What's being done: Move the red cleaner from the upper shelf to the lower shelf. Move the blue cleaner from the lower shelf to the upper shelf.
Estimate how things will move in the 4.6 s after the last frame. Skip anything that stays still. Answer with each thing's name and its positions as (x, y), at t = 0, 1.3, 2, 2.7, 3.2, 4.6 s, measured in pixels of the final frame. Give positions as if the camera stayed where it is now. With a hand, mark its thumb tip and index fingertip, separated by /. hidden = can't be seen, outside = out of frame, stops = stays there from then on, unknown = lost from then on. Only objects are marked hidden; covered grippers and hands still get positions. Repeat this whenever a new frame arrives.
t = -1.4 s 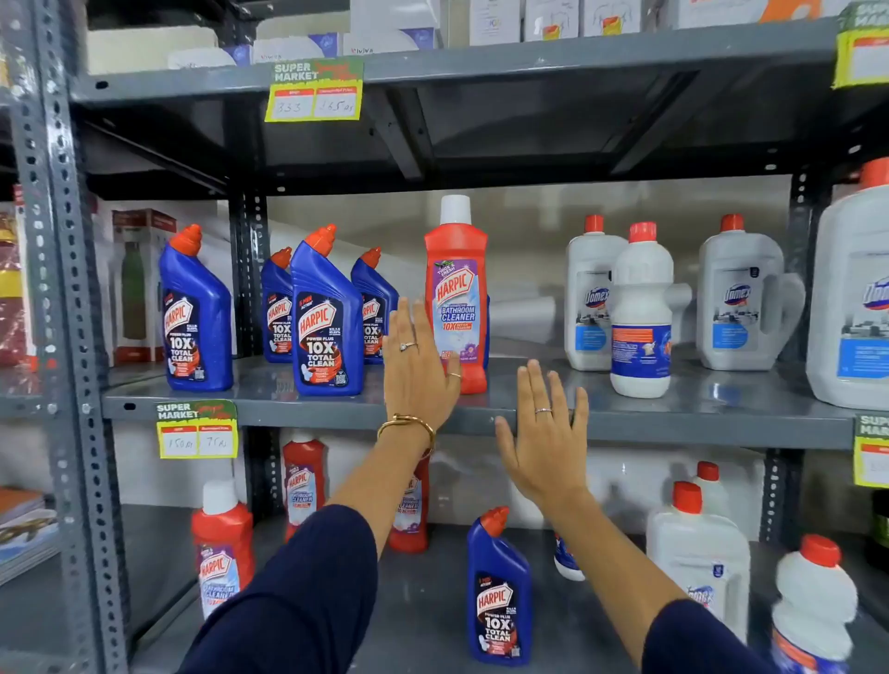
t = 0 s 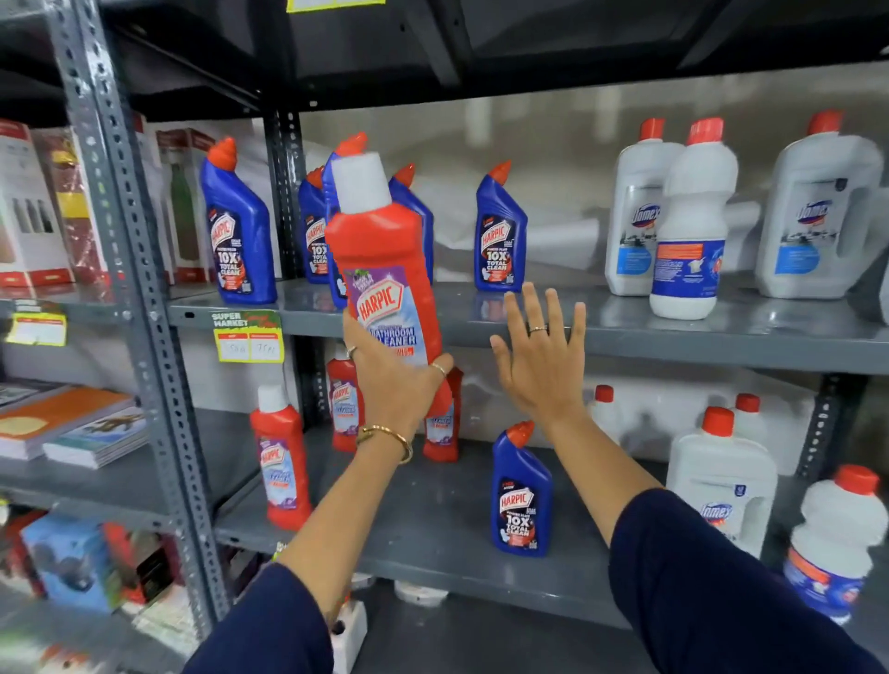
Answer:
red Harpic bathroom cleaner bottle: (382, 278) (414, 439) (434, 441) stops
blue Harpic toilet cleaner bottle: (521, 493) (521, 493) (521, 493) (519, 480) (487, 439) (489, 228)
left hand: (449, 356)/(353, 304) (449, 495)/(402, 458) (502, 492)/(456, 455) (557, 515)/(486, 466) (534, 473)/(464, 413) (528, 253)/(451, 212)
right hand: (496, 339)/(517, 300) (475, 332)/(495, 304) (529, 339)/(545, 306) (553, 341)/(569, 310) (555, 346)/(570, 311) (555, 344)/(573, 319)

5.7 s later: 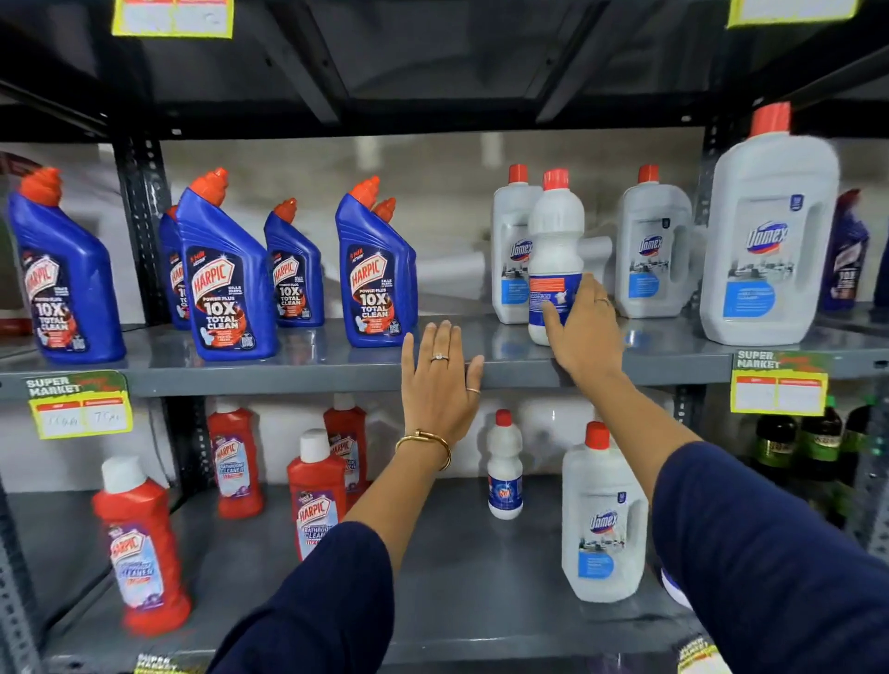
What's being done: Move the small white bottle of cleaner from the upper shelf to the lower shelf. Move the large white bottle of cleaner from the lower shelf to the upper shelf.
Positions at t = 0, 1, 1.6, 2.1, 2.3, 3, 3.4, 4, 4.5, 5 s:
small white bottle with red cap: (556, 260) (613, 289) (526, 509) (521, 521) stops
large white Domex bottle: (603, 517) (603, 517) (603, 517) (603, 517) (603, 517) (604, 509) (607, 508) (657, 491) (678, 195) (566, 242)
left hand: (474, 355)/(451, 325) (468, 362)/(444, 326) (450, 361)/(430, 324) (450, 363)/(431, 328) (451, 362)/(432, 327) (499, 355)/(468, 321) (499, 357)/(468, 329) (496, 361)/(467, 330) (502, 361)/(468, 339) (501, 347)/(472, 338)
right hand: (546, 305)/(583, 278) (556, 344)/(621, 312) (503, 545)/(541, 521) (498, 553)/(534, 536) (499, 556)/(535, 530) (563, 527)/(632, 505) (560, 534)/(623, 511) (588, 521)/(662, 489) (605, 240)/(706, 200) (521, 262)/(597, 230)

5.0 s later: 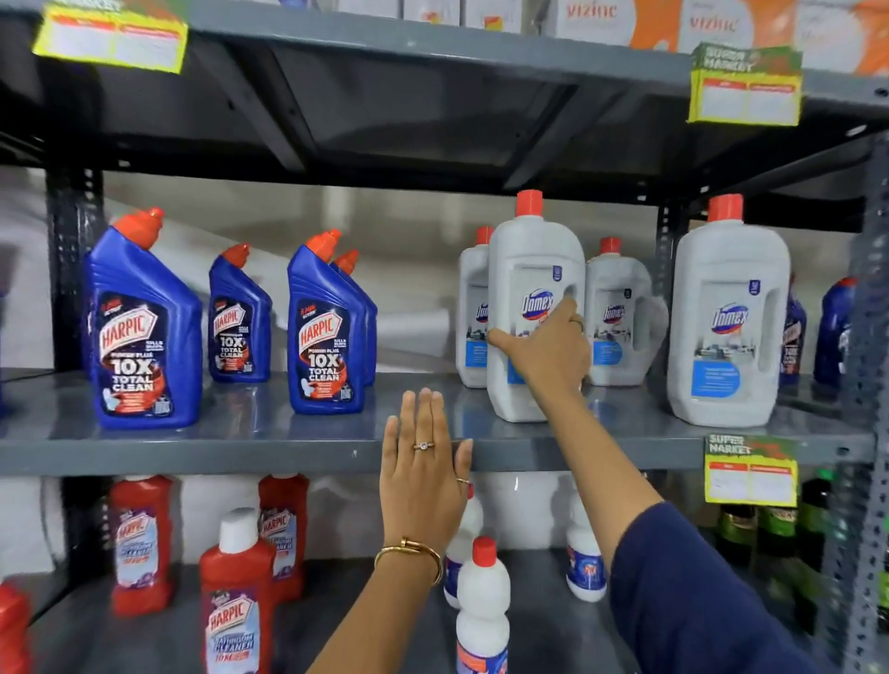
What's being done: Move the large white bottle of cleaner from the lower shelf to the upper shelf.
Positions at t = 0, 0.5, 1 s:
left hand: (464, 425)/(432, 409) (458, 424)/(430, 418) (455, 434)/(430, 386)
right hand: (488, 329)/(565, 299) (475, 337)/(553, 306) (537, 374)/(545, 327)

